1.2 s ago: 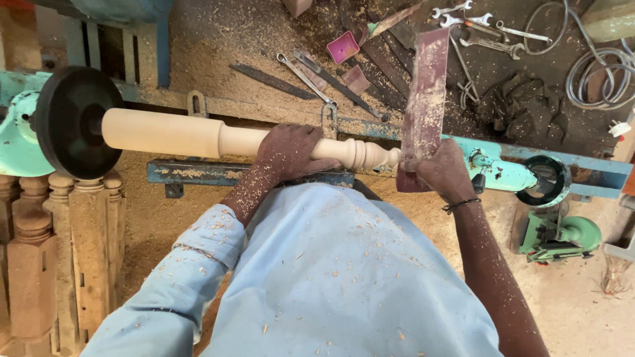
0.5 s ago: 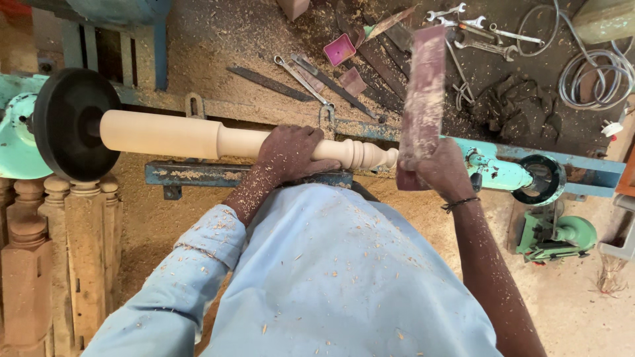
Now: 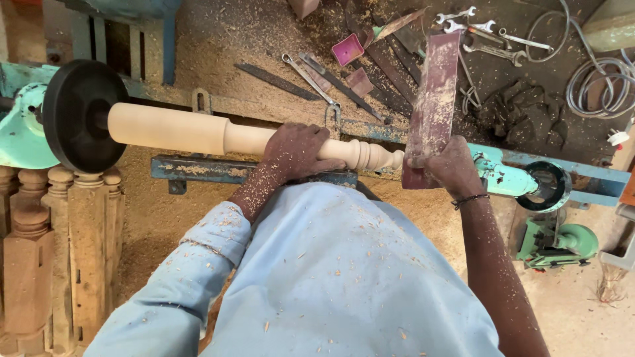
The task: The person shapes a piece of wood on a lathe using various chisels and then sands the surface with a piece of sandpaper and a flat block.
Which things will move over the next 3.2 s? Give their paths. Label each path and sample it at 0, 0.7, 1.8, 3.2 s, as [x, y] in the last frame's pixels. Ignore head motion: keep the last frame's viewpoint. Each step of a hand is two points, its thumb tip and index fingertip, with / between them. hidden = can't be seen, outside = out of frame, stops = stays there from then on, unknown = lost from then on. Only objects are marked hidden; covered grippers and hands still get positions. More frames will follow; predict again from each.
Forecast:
maroon sandpaper strip: [434, 108] [429, 108] [449, 96] [511, 84]
left hand: [342, 167]/[321, 140] [343, 167]/[321, 142] [343, 166]/[322, 139] [426, 140]/[436, 120]
right hand: [410, 163]/[422, 165] [411, 161]/[419, 156] [424, 156]/[432, 153] [444, 157]/[455, 129]

